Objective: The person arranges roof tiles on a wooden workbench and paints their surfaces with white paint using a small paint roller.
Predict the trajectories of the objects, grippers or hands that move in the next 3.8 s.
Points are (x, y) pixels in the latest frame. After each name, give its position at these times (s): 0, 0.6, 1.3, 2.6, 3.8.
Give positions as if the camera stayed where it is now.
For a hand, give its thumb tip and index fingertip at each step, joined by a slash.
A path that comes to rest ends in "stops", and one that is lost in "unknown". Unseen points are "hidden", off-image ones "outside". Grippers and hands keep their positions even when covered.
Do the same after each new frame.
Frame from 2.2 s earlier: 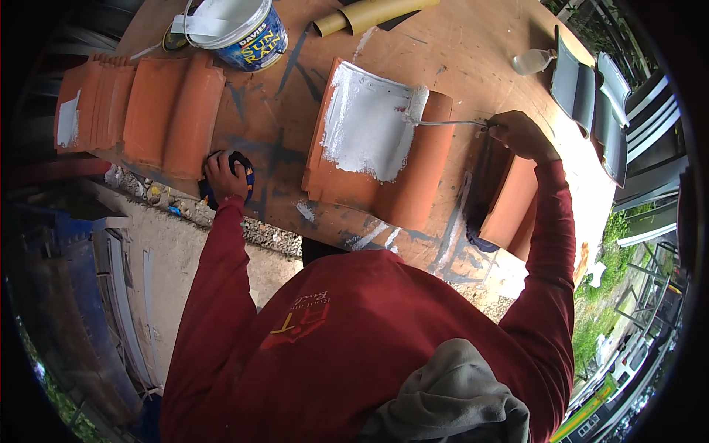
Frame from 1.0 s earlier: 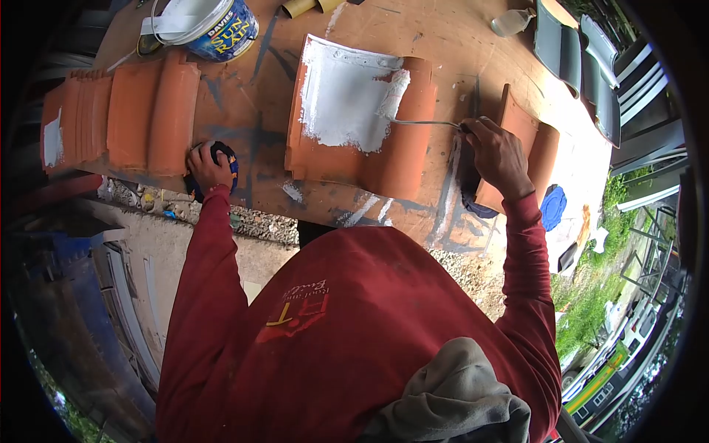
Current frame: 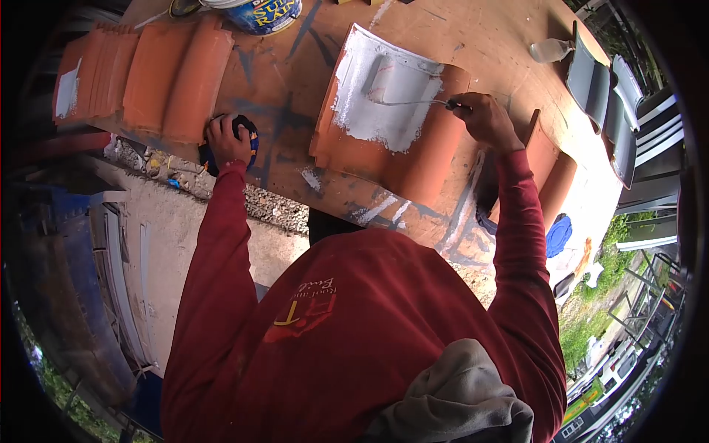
small paint roller: (381, 80) (397, 138) (348, 139) (321, 155) (357, 143)
right hand: (452, 107)/(447, 100) (466, 171)/(464, 170) (423, 177)/(424, 180) (396, 201)/(393, 197) (423, 174)/(417, 169)

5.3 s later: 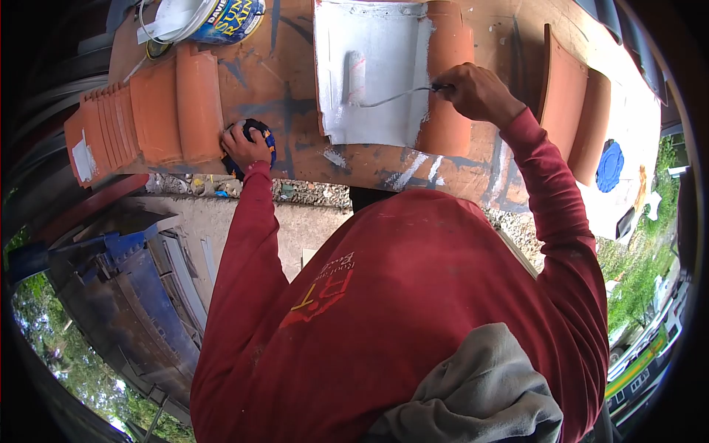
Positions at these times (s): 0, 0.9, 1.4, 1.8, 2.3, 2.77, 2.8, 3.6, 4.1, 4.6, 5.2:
small paint roller: (356, 80) (417, 135) (358, 139) (430, 148) (445, 99) (428, 15) (427, 13) (410, 6) (381, 4) (436, 90) outside
right hand: (445, 92)/(441, 87) (503, 165)/(500, 159) (442, 162)/(439, 159) (504, 191)/(502, 183) (458, 185)/(450, 179) (422, 88)/(420, 98) (421, 85)/(418, 96) (402, 69)/(396, 81) (388, 76)/(400, 72) (417, 170)/(425, 157) (429, 67)/(433, 70)

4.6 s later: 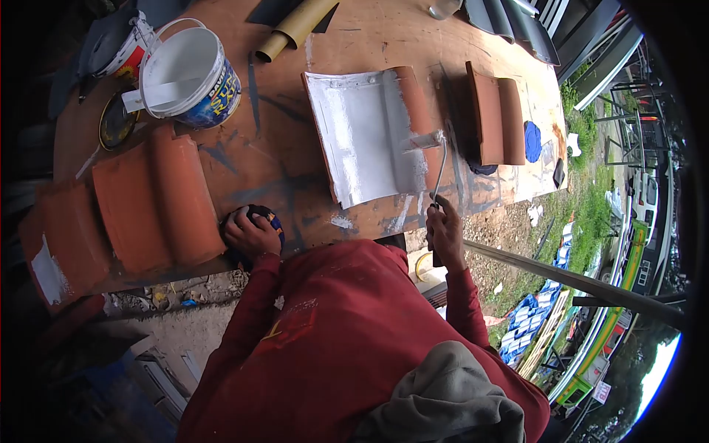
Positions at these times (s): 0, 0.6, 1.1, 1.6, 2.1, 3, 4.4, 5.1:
small paint roller: (425, 141) (403, 71) (409, 69) (428, 193) (422, 108) (424, 80) (425, 78) (436, 194)
left hand: (254, 216)/(245, 209) (256, 214)/(244, 208) (259, 215)/(246, 209) (257, 214)/(245, 210) (257, 215)/(244, 211) (258, 214)/(244, 211) (325, 187)/(321, 193) (327, 187)/(324, 195)
right hand: (432, 203)/(429, 193) (415, 125)/(414, 126) (421, 128)/(420, 125) (440, 254)/(434, 249) (433, 168)/(424, 169) (436, 132)/(427, 139) (445, 130)/(438, 131) (466, 245)/(460, 243)

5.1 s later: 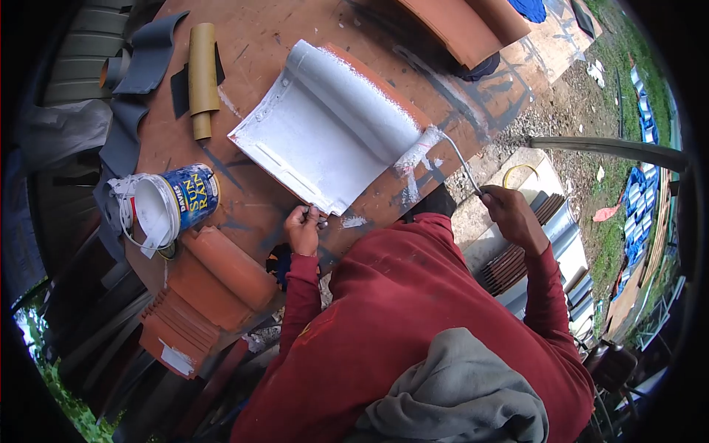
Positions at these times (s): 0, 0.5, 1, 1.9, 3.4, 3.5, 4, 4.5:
small paint roller: (418, 151) (396, 117) (419, 128) (317, 39) (388, 82) (393, 85) (376, 60) (447, 131)
right hand: (484, 195)/(480, 191) (464, 173)/(459, 165) (482, 175)/(476, 183) (391, 63)/(392, 77) (466, 107)/(468, 123) (470, 109)/(471, 126) (452, 92)/(452, 110) (517, 163)/(511, 181)

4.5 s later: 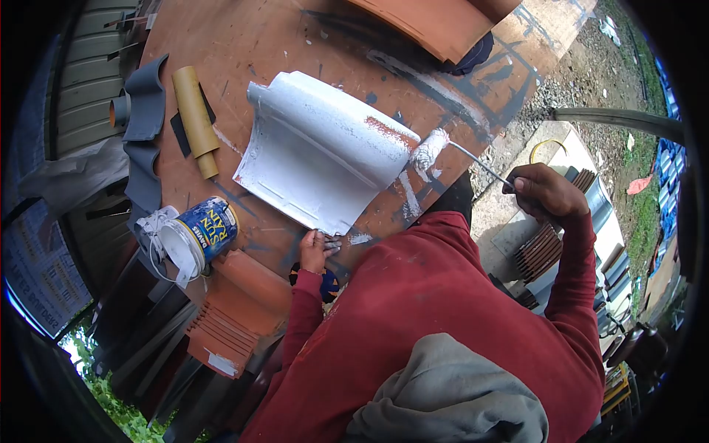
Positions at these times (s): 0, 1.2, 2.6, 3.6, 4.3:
small paint roller: (430, 150) (349, 94) (381, 142) (204, 208) (223, 173)
right hand: (513, 180)/(510, 197) (432, 135)/(433, 147) (447, 187)/(451, 193) (268, 214)/(257, 203) (282, 184)/(279, 172)

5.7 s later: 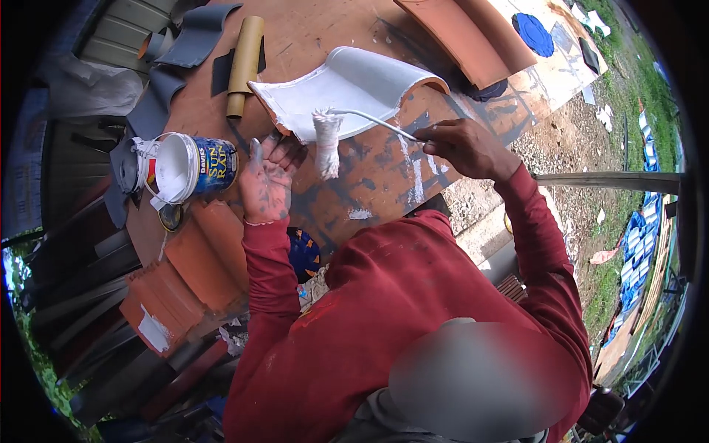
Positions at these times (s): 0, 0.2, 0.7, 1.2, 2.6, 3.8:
small paint roller: (327, 142) (319, 140) (428, 90) (446, 80) (400, 91) (336, 97)
curved terracotta roof tile with white paint: (341, 94) (344, 92) (342, 90) (343, 89) (340, 87) (331, 129)
left hand: (248, 140)/(282, 128) (245, 137)/(281, 123) (245, 135)/(276, 121) (243, 131)/(272, 116) (226, 130)/(276, 116) (279, 201)/(308, 192)
right hand: (431, 147)/(421, 136) (428, 133)/(419, 125) (514, 106)/(508, 98) (520, 93)/(523, 106) (483, 104)/(476, 104) (397, 145)/(389, 129)

